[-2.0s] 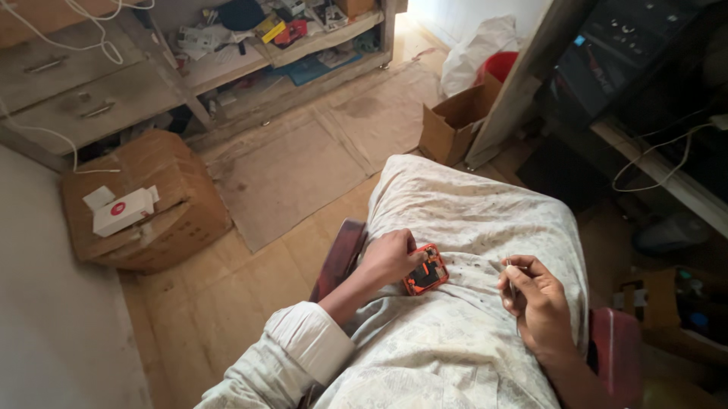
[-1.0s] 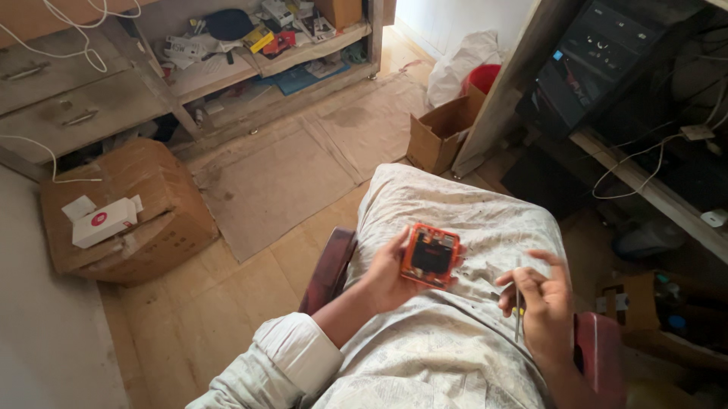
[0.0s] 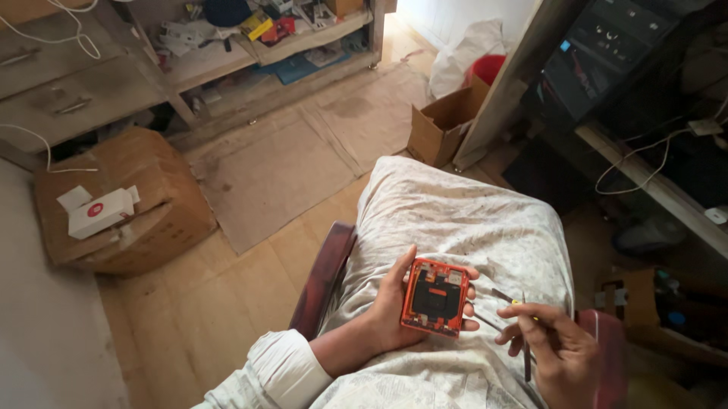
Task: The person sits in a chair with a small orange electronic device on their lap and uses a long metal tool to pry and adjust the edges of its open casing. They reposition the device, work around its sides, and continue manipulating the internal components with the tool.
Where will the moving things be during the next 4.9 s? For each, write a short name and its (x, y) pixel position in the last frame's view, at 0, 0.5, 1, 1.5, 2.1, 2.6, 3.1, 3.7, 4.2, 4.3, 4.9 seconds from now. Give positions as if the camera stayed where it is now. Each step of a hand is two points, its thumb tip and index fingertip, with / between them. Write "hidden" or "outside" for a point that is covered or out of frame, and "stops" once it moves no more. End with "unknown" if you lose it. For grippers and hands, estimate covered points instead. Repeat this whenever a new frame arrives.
orange electronic device: (436, 298) (438, 305) (439, 306) (438, 308) (439, 308) (439, 307) (439, 315) (440, 323) stops
long thin metal tool: (526, 339) (539, 349) (526, 353) (597, 369) (537, 319) (526, 324) (491, 321) (478, 312) (474, 307) (474, 309) (466, 308)
left hand: (411, 242)/(475, 274) (412, 245)/(481, 279) (418, 249)/(481, 279) (415, 252)/(478, 279) (417, 251)/(480, 279) (412, 257)/(472, 271) (401, 272)/(465, 278) (405, 287)/(461, 281) (402, 292)/(459, 283) (404, 293)/(460, 286) (401, 291)/(455, 284)
right hand: (526, 318)/(514, 312) (546, 316)/(537, 306) (519, 328)/(511, 319) (569, 334)/(542, 321) (535, 345)/(521, 332) (519, 329)/(506, 312) (494, 332)/(497, 315) (480, 330)/(481, 309) (479, 326)/(478, 310) (480, 327)/(476, 309) (477, 322)/(470, 303)

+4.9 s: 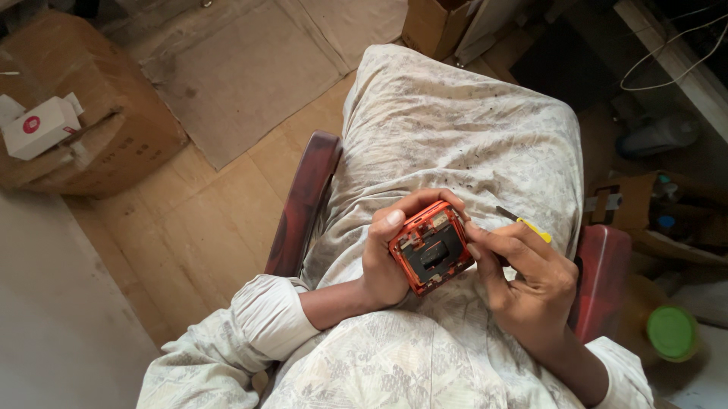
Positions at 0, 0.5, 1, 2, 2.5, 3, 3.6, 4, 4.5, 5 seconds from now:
long thin metal tool: (466, 229) (464, 233) (469, 228) (469, 225) (462, 228) (474, 229) (472, 224) (471, 219) (469, 215) hidden
left hand: (395, 216)/(455, 204) (395, 202)/(456, 200) (393, 214)/(457, 202) (400, 221)/(459, 204) (401, 214)/(461, 205) (399, 214)/(464, 206) (401, 218)/(466, 207) (404, 221)/(463, 207) (407, 215)/(461, 203) (409, 199)/(461, 199)
right hand: (476, 244)/(472, 225) (474, 243)/(469, 225) (476, 246)/(478, 227) (476, 239)/(477, 230) (475, 243)/(471, 228) (479, 248)/(484, 234) (480, 245)/(480, 226) (479, 243)/(476, 224) (483, 240)/(473, 219) (476, 234)/(474, 213)

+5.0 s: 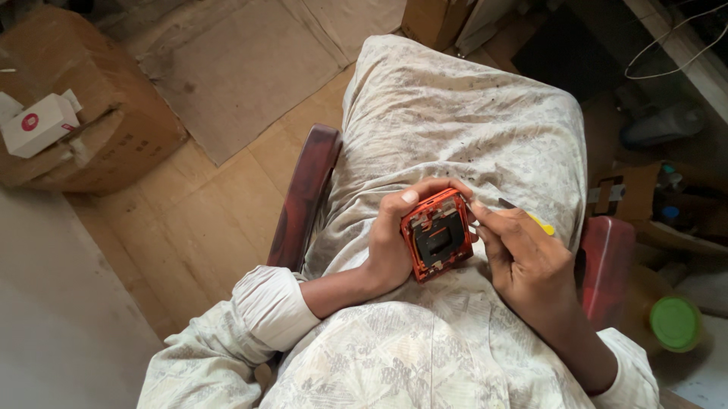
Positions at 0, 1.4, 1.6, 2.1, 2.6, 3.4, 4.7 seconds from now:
long thin metal tool: hidden (483, 211) (484, 211) (485, 210) (512, 220) (516, 237) (517, 233)
left hand: (410, 192)/(463, 192) (421, 187)/(475, 204) (423, 187)/(477, 204) (421, 187)/(475, 203) (417, 188)/(472, 197) (421, 203)/(469, 203) (420, 200)/(471, 201)
right hand: (479, 227)/(477, 206) (492, 222)/(496, 210) (495, 220)/(494, 208) (496, 224)/(498, 208) (495, 226)/(489, 206) (497, 230)/(477, 210) (496, 224)/(478, 206)

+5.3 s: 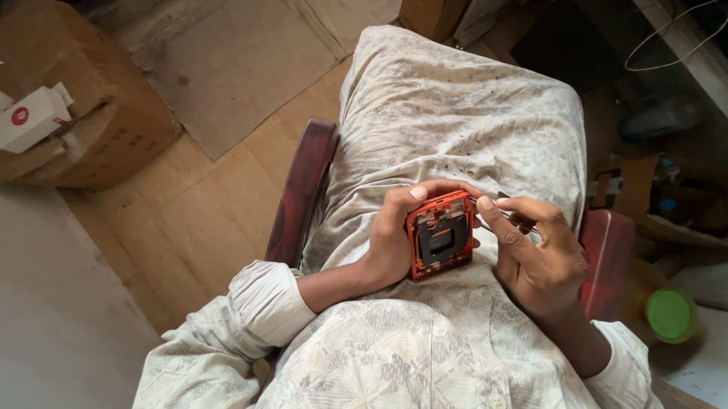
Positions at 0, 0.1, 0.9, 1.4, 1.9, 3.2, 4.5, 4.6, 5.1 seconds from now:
long thin metal tool: (516, 220) (516, 221) (517, 225) (516, 228) (508, 231) (484, 206) hidden hidden hidden
left hand: (418, 190)/(471, 192) (418, 191)/(472, 194) (415, 195)/(468, 196) (416, 195)/(470, 197) (417, 203)/(466, 201) (417, 190)/(471, 192) (430, 205)/(472, 208) (428, 206)/(470, 208) (427, 198)/(474, 206)
right hand: (499, 217)/(481, 201) (499, 218)/(481, 200) (497, 221)/(478, 200) (495, 226)/(477, 202) (495, 240)/(470, 206) (495, 219)/(493, 201) (500, 223)/(484, 210) (498, 221)/(485, 211) (505, 213)/(484, 206)

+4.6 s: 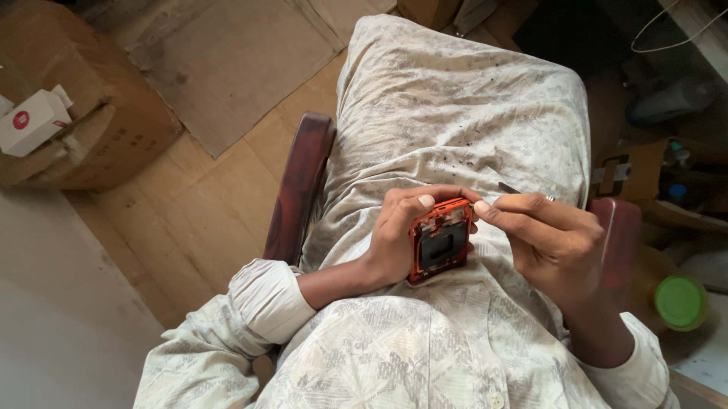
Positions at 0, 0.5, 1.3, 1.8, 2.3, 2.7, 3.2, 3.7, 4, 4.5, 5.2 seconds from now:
long thin metal tool: hidden hidden (485, 206) (529, 211) (523, 211) (526, 216) (530, 214) (494, 208) (494, 210) (520, 225) (512, 217)
left hand: (427, 199)/(471, 200) (426, 191)/(475, 198) (426, 182)/(479, 201) (426, 181)/(482, 203) (424, 183)/(478, 200) (426, 187)/(480, 205) (426, 185)/(479, 205) (426, 181)/(480, 202) (425, 187)/(482, 201) (427, 190)/(481, 205) (421, 190)/(475, 206)
right hand: (499, 212)/(485, 203) (507, 204)/(484, 197) (496, 208)/(489, 199) (511, 204)/(501, 200) (506, 213)/(493, 207) (517, 215)/(489, 207) (514, 206)/(491, 204) (504, 201)/(498, 200) (505, 210)/(499, 203) (501, 224)/(490, 208) (503, 211)/(483, 210)

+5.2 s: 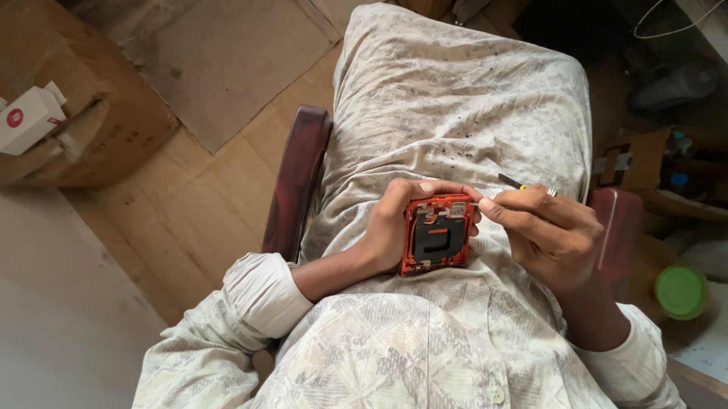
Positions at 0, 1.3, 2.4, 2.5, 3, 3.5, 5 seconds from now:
orange electronic device: (438, 234) (439, 228) (444, 242) stops
long thin metal tool: (512, 209) (487, 199) (537, 245) (528, 252) (513, 267) (521, 268) (518, 253)
left hand: (419, 183)/(474, 198) (429, 174)/(480, 193) (437, 194)/(486, 196) (442, 199)/(486, 203) stops
right hand: (503, 203)/(483, 202) (531, 198)/(492, 184) (485, 215)/(496, 209) (482, 219)/(491, 210) (479, 224)/(491, 213) (489, 218)/(494, 212) (481, 212)/(495, 211)

